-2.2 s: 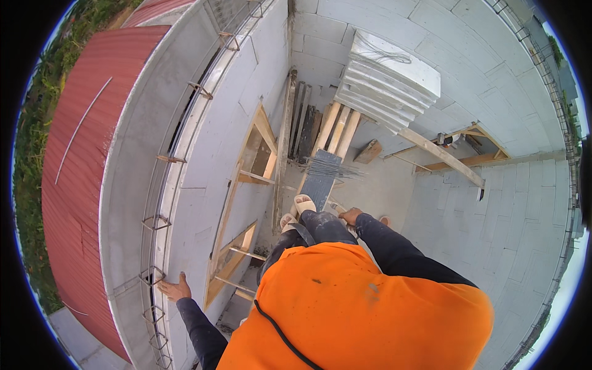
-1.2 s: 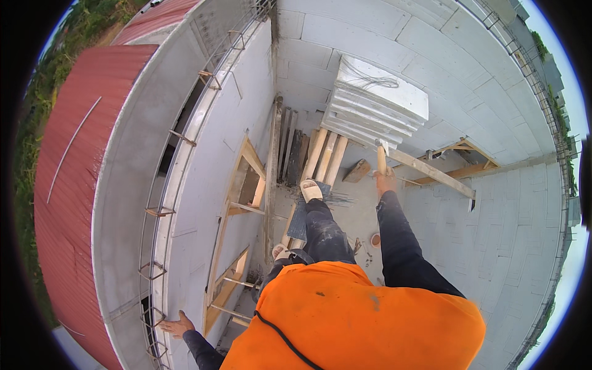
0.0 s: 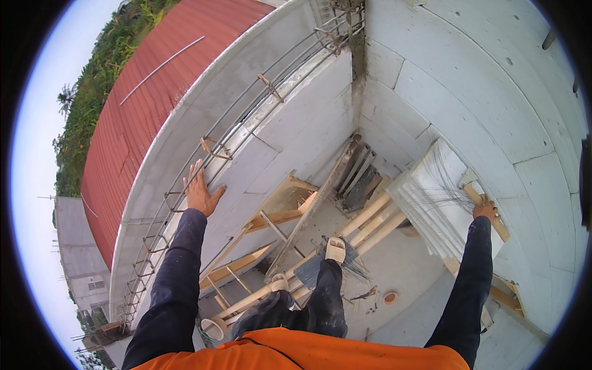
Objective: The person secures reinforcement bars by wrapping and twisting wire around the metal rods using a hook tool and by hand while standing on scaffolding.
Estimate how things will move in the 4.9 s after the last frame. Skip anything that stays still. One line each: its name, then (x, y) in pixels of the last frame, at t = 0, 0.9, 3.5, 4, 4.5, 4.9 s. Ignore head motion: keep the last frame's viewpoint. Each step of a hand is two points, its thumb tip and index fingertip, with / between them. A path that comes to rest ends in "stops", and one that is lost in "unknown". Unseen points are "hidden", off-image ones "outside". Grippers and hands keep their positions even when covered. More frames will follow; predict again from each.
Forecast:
hooked steel rebar piece: hidden hidden hidden hidden (354, 232) (343, 241)
right hand: (480, 209)/(481, 197) (475, 216)/(490, 211) (346, 257)/(349, 253) (346, 257)/(348, 253) (358, 241)/(360, 239) (350, 257)/(352, 254)

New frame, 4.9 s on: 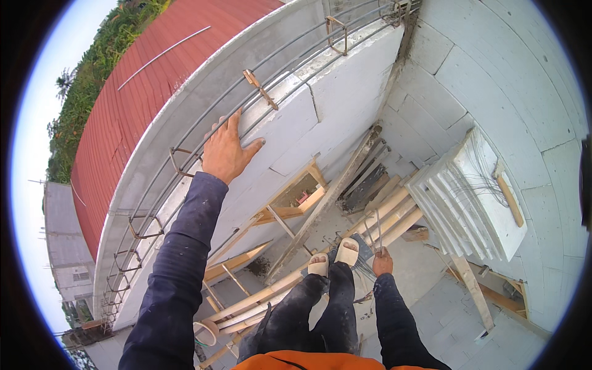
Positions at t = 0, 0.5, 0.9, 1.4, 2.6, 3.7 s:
hooked steel rebar piece: (379, 231) (422, 251) (440, 194) (472, 77) (423, 79) outside
hooked steel rebar piece: (369, 235) (409, 256) (429, 205) (460, 83) (444, 92) outside
left hand: (259, 141)/(240, 106) (273, 139)/(252, 103) (258, 151)/(238, 114) (341, 157)/(308, 127) (435, 107)/(424, 131) unknown
right hand: (377, 252)/(378, 249) (417, 282)/(418, 278) (450, 226)/(449, 226) (488, 119)/(477, 122) (441, 150)/(435, 148) (516, 67)/(500, 77)

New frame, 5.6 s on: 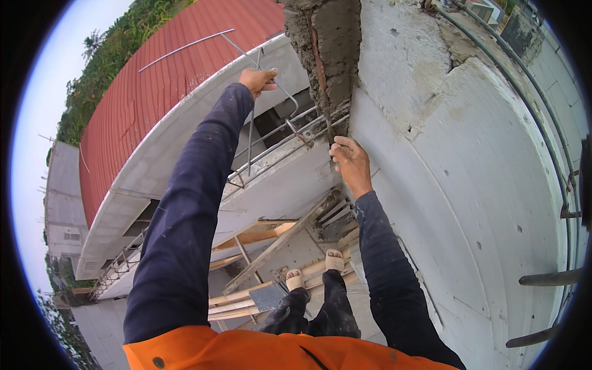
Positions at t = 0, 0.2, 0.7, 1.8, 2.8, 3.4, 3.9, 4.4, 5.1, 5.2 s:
hooked steel rebar piece: (278, 85) (300, 88) (289, 86) (299, 77) (296, 81) (304, 89) (297, 86) (295, 84) (304, 92) (302, 88)
hooked steel rebar piece: (253, 102) (277, 97) (256, 103) (289, 107) (309, 90) (313, 88) (313, 90) (314, 87) (253, 67) (221, 73)
left hand: (280, 71)/(274, 79) (303, 81)/(296, 87) (285, 65)/(281, 74) (303, 86)/(307, 91) (316, 97)/(308, 105) (316, 96)/(311, 103) (316, 101)/(303, 108) (319, 102)/(310, 109) (259, 65)/(259, 72) (228, 59)/(237, 64)
right hand: (337, 146)/(337, 141) (334, 136)/(338, 128) (335, 132)/(334, 125) (339, 122)/(339, 122) (335, 133)/(335, 128) (337, 133)/(337, 130) (340, 131)/(341, 129) stops

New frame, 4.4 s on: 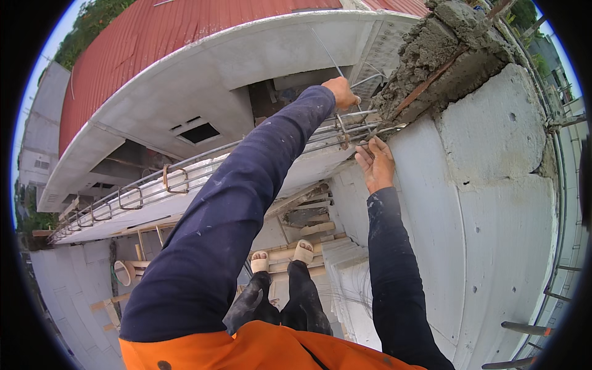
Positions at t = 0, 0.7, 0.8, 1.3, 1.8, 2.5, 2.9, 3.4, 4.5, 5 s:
hooked steel rebar piece: (340, 73) (346, 85) (345, 81) (350, 88) (358, 87) (352, 90) (345, 83) (338, 78) (355, 98) (353, 92)
hooked steel rebar piece: (357, 84) (312, 39) (279, 31) (80, 181) (112, 252) (137, 251) (139, 236) (135, 227) (173, 262) (197, 290)
left hand: (357, 101)/(343, 104) (322, 41)/(313, 47) (299, 20)/(300, 30) (55, 157)/(78, 123) (91, 235)/(99, 219) (114, 237)/(125, 221) (117, 213)/(134, 212) (113, 203)/(137, 198) (172, 258)/(178, 255) (198, 290)/(202, 291)

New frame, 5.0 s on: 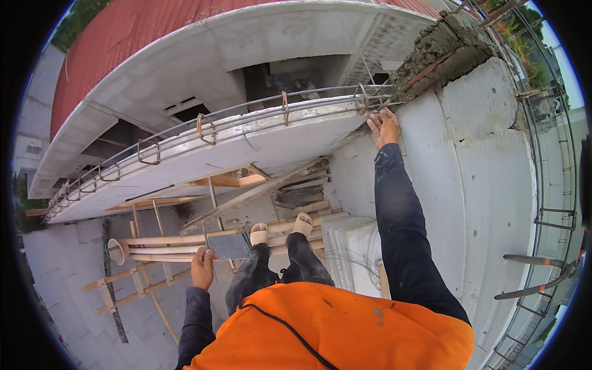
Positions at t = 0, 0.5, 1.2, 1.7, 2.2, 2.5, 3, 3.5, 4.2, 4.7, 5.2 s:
hooked steel rebar piece: (208, 252) (212, 261) (215, 264) (231, 248) (236, 242) (242, 239) hidden hidden hidden hidden hidden
left hand: (209, 251)/(213, 252) (214, 261)/(218, 262) (219, 268)/(220, 266) (229, 244)/(230, 244) (236, 237)/(235, 238) (240, 241)/(237, 241) (239, 232)/(233, 230) (271, 179)/(273, 173) (367, 129)/(376, 122) (368, 131)/(374, 116) (375, 122)/(373, 114)
right hand: (382, 111)/(383, 108) (384, 108)/(384, 106) (408, 105)/(406, 105) (442, 96)/(440, 95) unknown

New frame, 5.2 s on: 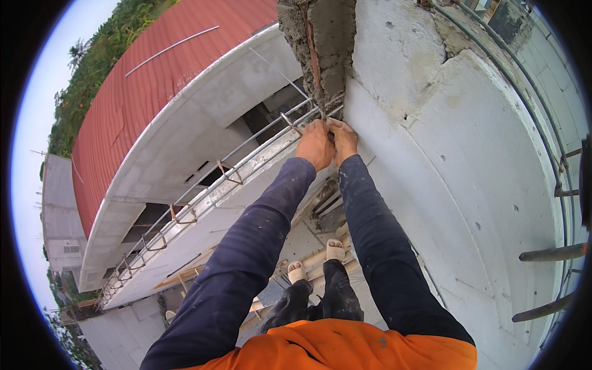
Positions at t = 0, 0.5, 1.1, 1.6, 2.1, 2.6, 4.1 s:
wooden-handled hammer: (421, 288) (421, 288) (421, 288) (421, 288) (421, 288) (420, 287) (403, 338)
hooked steel rebar piece: (294, 86) (298, 86) (294, 89) (309, 105) (234, 74) (96, 232) (241, 265)
left hand: (330, 137)/(325, 129) (331, 139)/(324, 127) (298, 96)/(301, 90) (308, 112)/(310, 106) (230, 81)/(228, 77) (61, 187)/(64, 169) (250, 269)/(248, 258)
right hand: (329, 122)/(328, 119) (330, 123)/(329, 121) (329, 121)/(328, 120) (331, 121)/(329, 118) (357, 191)/(353, 185) (419, 299)/(425, 293) (421, 330)/(417, 329)

